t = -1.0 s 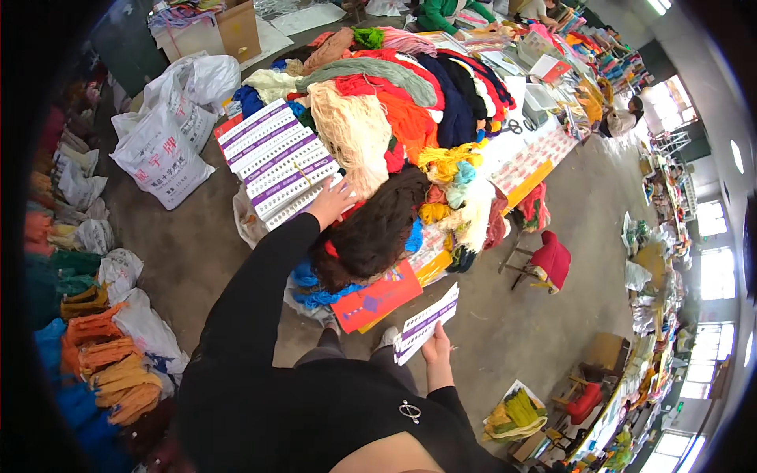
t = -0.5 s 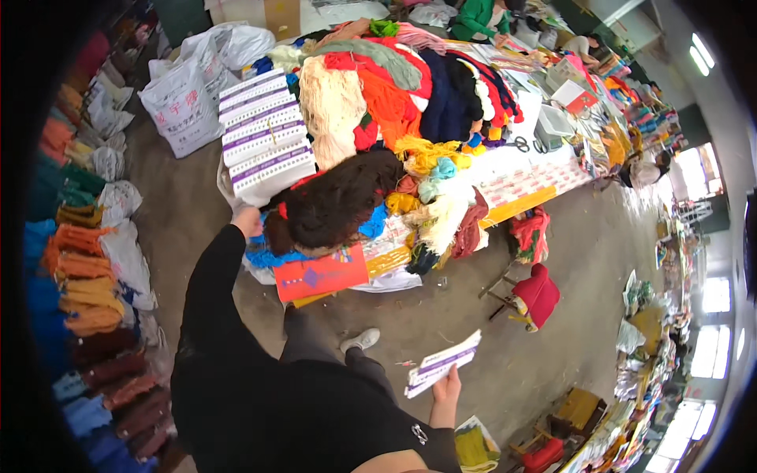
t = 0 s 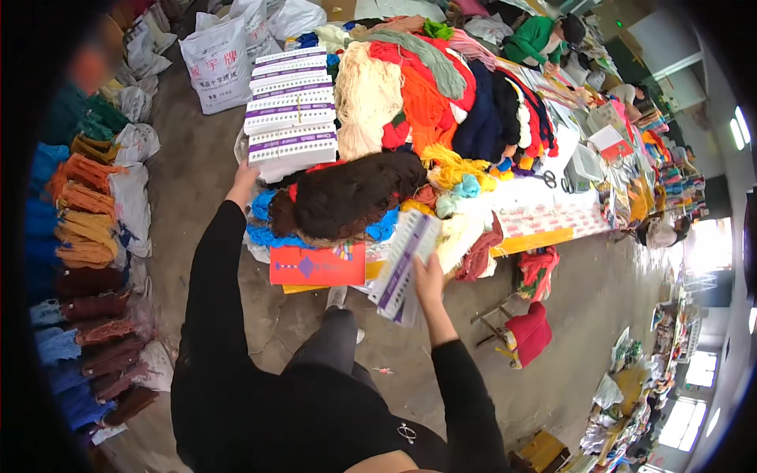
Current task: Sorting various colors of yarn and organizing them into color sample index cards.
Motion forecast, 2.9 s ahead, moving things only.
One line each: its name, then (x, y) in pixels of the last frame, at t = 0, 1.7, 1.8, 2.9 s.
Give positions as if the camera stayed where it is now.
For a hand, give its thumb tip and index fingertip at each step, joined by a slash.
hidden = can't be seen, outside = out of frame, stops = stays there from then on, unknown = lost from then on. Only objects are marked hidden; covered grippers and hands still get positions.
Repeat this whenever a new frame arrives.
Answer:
bunch of white and purple index cards: (403, 266) (542, 319) (545, 319) (546, 213)
left hand: (250, 169)/(247, 156) (568, 278)/(565, 287) (571, 277)/(569, 284) (494, 309)/(489, 312)
right hand: (412, 259)/(418, 255) (536, 332)/(523, 318) (538, 334)/(525, 320) (559, 223)/(559, 220)

